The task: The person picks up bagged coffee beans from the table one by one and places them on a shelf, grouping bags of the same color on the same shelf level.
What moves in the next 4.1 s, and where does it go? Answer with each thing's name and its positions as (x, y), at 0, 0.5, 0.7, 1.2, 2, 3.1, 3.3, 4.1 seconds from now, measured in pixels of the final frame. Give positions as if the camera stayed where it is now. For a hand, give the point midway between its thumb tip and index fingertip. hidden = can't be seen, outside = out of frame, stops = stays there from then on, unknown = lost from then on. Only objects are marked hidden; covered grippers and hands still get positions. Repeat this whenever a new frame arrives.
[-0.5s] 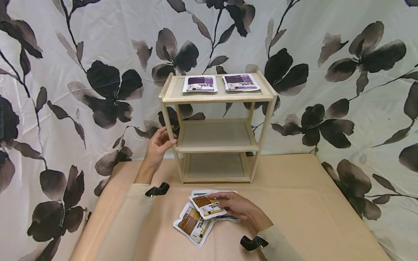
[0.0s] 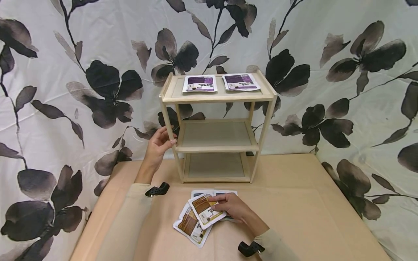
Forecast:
yellow-brown coffee bag: (207, 210) (210, 205) (211, 204) (213, 194) (216, 179) (217, 158) (218, 154) (220, 142)
right hand: (215, 205) (216, 200) (217, 198) (223, 188) (227, 174) (231, 152) (232, 149) (234, 139)

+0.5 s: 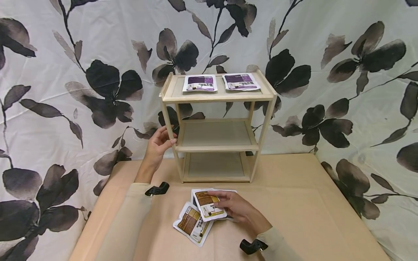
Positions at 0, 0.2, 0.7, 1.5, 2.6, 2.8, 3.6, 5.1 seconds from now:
yellow-brown coffee bag: (210, 205) (210, 204) (213, 194) (216, 179) (217, 157) (218, 154) (220, 142) (229, 131)
right hand: (216, 200) (217, 198) (223, 187) (227, 174) (231, 152) (232, 149) (234, 139) (243, 127)

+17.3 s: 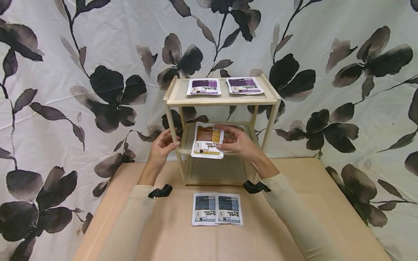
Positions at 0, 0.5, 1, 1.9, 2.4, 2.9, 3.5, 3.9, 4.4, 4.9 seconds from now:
right hand: (221, 138) (220, 132) (220, 127) (221, 130) (224, 131) (228, 140) (227, 159) (230, 171) (235, 181) (236, 193)

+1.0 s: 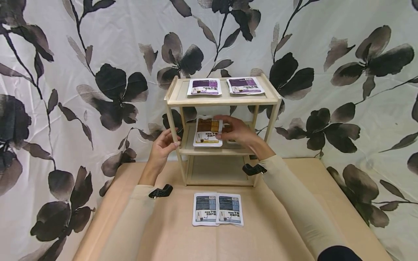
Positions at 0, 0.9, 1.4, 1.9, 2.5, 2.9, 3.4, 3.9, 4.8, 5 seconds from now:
right hand: (220, 127) (222, 129) (225, 130) (229, 140) (228, 158) (230, 170) (235, 180) (237, 192) (237, 199) (237, 200)

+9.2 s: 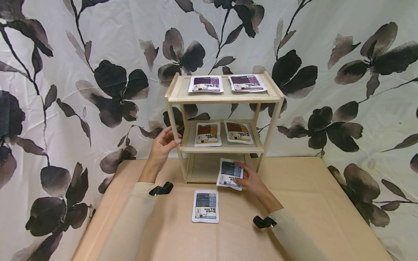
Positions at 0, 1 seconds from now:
right hand: (239, 172) (240, 162)

